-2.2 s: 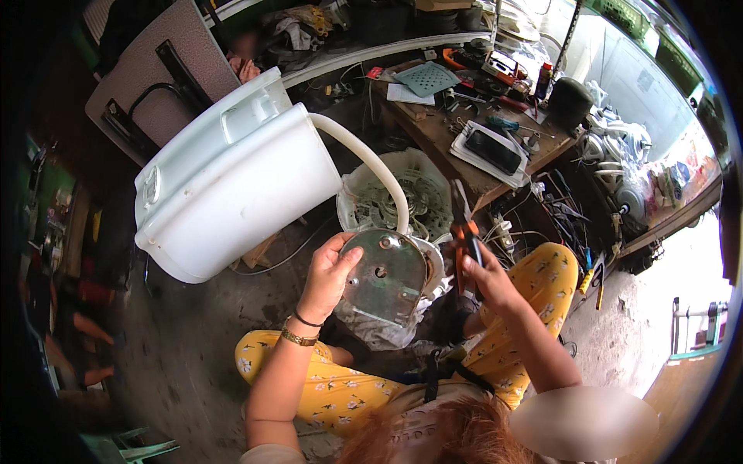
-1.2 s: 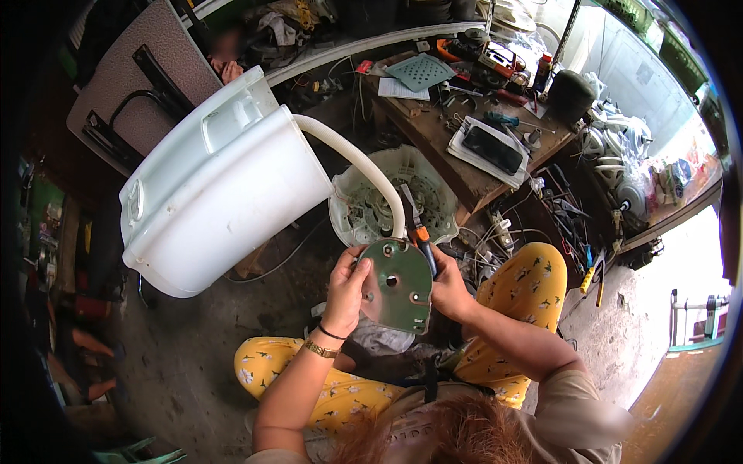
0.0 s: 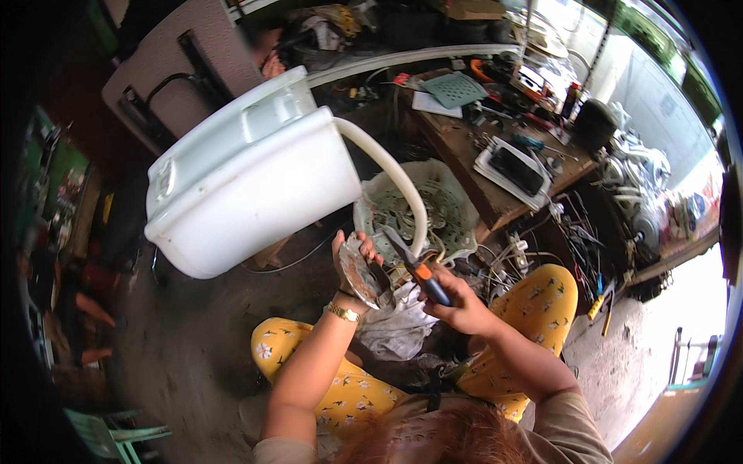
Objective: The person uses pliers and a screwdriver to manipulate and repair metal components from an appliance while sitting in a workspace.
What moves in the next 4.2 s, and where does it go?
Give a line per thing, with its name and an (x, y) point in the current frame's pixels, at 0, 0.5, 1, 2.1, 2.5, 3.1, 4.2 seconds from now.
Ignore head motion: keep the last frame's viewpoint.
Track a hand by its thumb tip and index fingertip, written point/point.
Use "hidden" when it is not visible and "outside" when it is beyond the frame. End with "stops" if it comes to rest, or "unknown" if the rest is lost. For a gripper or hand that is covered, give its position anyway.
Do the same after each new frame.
round rusty metal plate: (361, 275) (334, 258) (382, 280) (340, 252) (347, 253) (355, 260) (376, 249)
orange and black pliers: (418, 270) (411, 301) (427, 264) (409, 299) (415, 294) (407, 293) (431, 282)
curved metal brake shoe: hidden (360, 259) hidden hidden hidden (386, 239) hidden
left hand: (340, 231)/(362, 239) (304, 211)/(318, 218) (358, 230)/(374, 241) (282, 230)/(302, 230) (290, 226)/(314, 234) (336, 213)/(355, 229) (353, 240)/(362, 219)
right hand: (427, 311)/(420, 292) (426, 336)/(414, 318) (413, 294)/(417, 282) (425, 344)/(401, 314) (423, 337)/(418, 326) (428, 316)/(412, 296) (444, 327)/(425, 302)

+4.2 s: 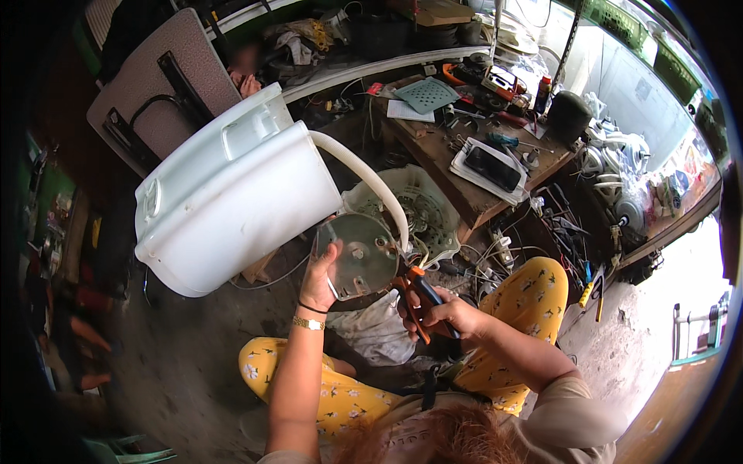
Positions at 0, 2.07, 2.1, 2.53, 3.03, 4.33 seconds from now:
round rusty metal plate: (358, 254) (379, 272) (380, 271) (397, 257) (423, 300) (384, 302)
orange and black pliers: (413, 282) (444, 288) (444, 286) (428, 278) (435, 270) (489, 244)
curved metal brake shoe: hidden (434, 218) (434, 216) (408, 229) (417, 207) (479, 190)
left hand: (334, 247)/(342, 227) (365, 270)/(371, 261) (365, 269)/(371, 261) (328, 245)/(382, 249) (414, 296)/(432, 279) (358, 298)/(369, 290)
right hand: (430, 325)/(409, 302) (436, 310)/(432, 305) (437, 308)/(431, 302) (434, 301)/(427, 272) (441, 296)/(432, 268) (487, 281)/(483, 268)

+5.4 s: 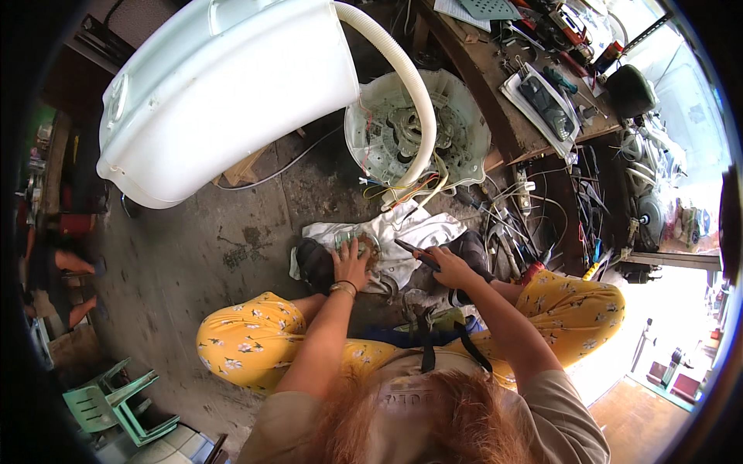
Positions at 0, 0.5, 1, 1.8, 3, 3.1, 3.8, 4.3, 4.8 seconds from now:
round rusty metal plate: (359, 248) (362, 248) (358, 248) (358, 247) (366, 252) (369, 252) (378, 227) (426, 242) (441, 244)
small dark hammer: hidden (499, 248) (463, 242) (393, 234) (462, 235) (494, 237) hidden hidden hidden
left hand: (366, 271)/(366, 245) (364, 254)/(345, 235) (374, 264)/(365, 234) (374, 263)/(365, 234) (365, 257)/(359, 227) (362, 256)/(359, 232) (348, 242)/(352, 221) (402, 282)/(414, 280) (373, 276)/(370, 237)
right hand: (436, 275)/(429, 253) (505, 250)/(512, 242) (470, 249)/(473, 242) (404, 244)/(404, 235) (472, 240)/(476, 233) (498, 243)/(500, 234) (426, 264)/(427, 250) (484, 202)/(441, 203) (499, 238)/(491, 219)

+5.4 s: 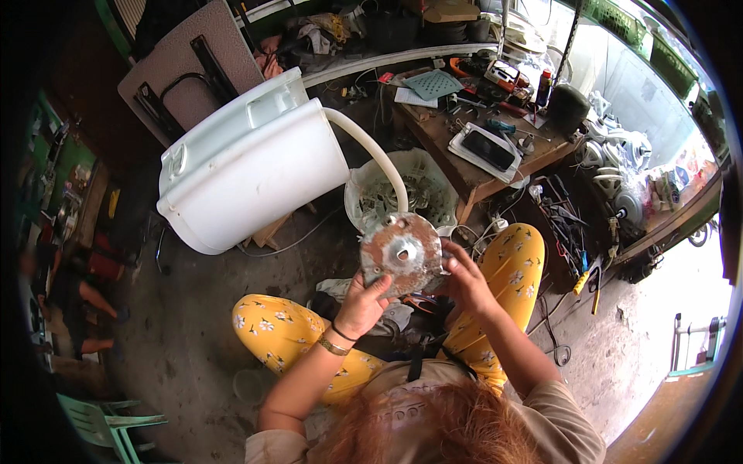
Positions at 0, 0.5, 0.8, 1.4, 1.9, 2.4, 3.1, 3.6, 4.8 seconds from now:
round rusty metal plate: (402, 254) (399, 304) (407, 277) (405, 151) (406, 196) (400, 200) stops
left hand: (388, 277)/(391, 258) (369, 271)/(377, 267) (342, 238)/(357, 255) (386, 193)/(393, 185) (401, 215)/(403, 223) (386, 209)/(379, 203) stops
right hand: (447, 263)/(441, 244) (429, 290)/(420, 274) (436, 275)/(438, 256) (422, 151)/(424, 149) (419, 196)/(421, 194) (416, 202)/(423, 197) (416, 198)/(419, 189) stops

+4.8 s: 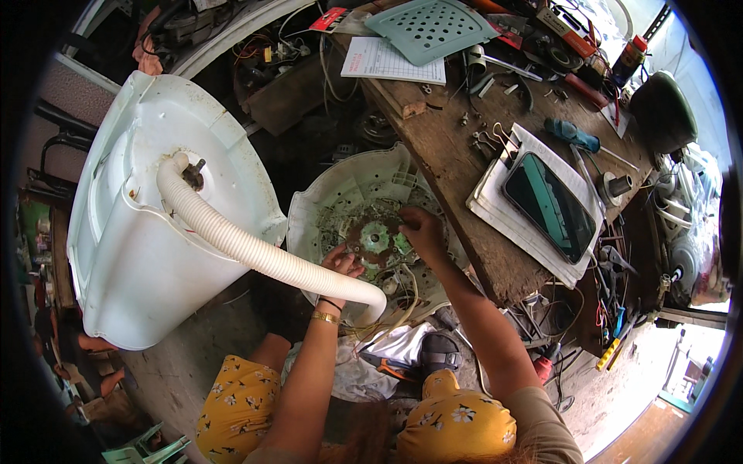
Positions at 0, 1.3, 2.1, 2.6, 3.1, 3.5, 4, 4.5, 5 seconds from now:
long black-handled screwdriver: hidden hidden hidden (448, 320) (448, 320) (448, 320) (448, 320) (434, 314) (476, 328)
small metal screw: hidden hidden hidden hidden hidden hidden (369, 188) (253, 345) (236, 353)
left hand: (352, 255)/(345, 244) (353, 255)/(348, 244) (372, 301)/(368, 307) (483, 121)/(472, 110) (454, 78)/(460, 90) (470, 127)/(446, 122) (364, 173)/(367, 202) (236, 338)/(250, 347) (229, 351)/(237, 350)
right hand: (400, 227)/(402, 211) (402, 229)/(402, 213) (437, 307)/(436, 300) (458, 327)/(457, 320) (467, 330)/(466, 325) (464, 356)/(462, 351) (500, 355)/(500, 349) (442, 318)/(445, 309) (483, 340)/(487, 323)

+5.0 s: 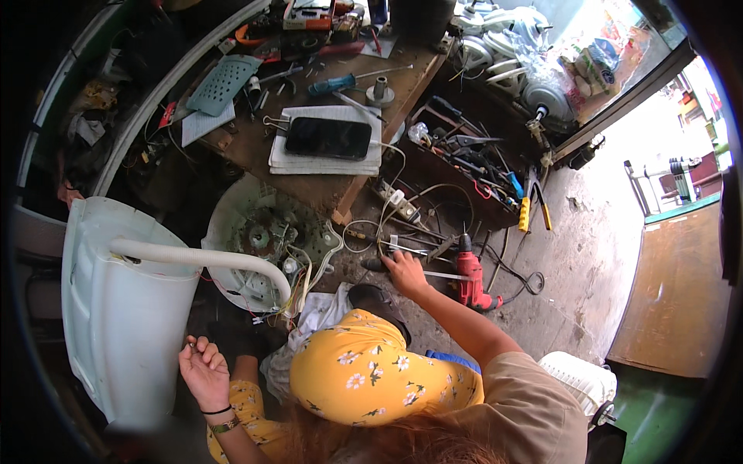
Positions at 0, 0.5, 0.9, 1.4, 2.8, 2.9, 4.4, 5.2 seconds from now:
red power drill: (470, 278) (469, 270) (459, 295) (447, 295) (431, 282) stops
long black-handled screwdriver: (385, 267) (376, 230) stops
blue-handled screwdriver: (334, 85) (334, 85) (334, 85) (334, 85) (335, 48) (339, 41) (397, 225) (397, 225)
white cloth rag: (304, 331) (304, 331) (304, 331) (304, 331) (304, 331) (304, 331) (313, 357) (311, 353)
small metal screw: (192, 343) (196, 341) (185, 344) (176, 345) (160, 340) (160, 342) hidden hidden
left hand: (187, 345)/(191, 340) (186, 343)/(193, 340) (181, 347)/(180, 332) (173, 348)/(175, 335) (162, 346)/(160, 338) (161, 348)/(159, 340) (314, 377)/(305, 369) (324, 365)/(308, 360)
right hand: (394, 271)/(386, 256) (457, 279)/(481, 257) (454, 308)/(471, 282) (446, 310)/(456, 281) (363, 42)/(341, 32) (368, 39)/(348, 26) (367, 375)/(361, 375) (355, 352)/(354, 351)

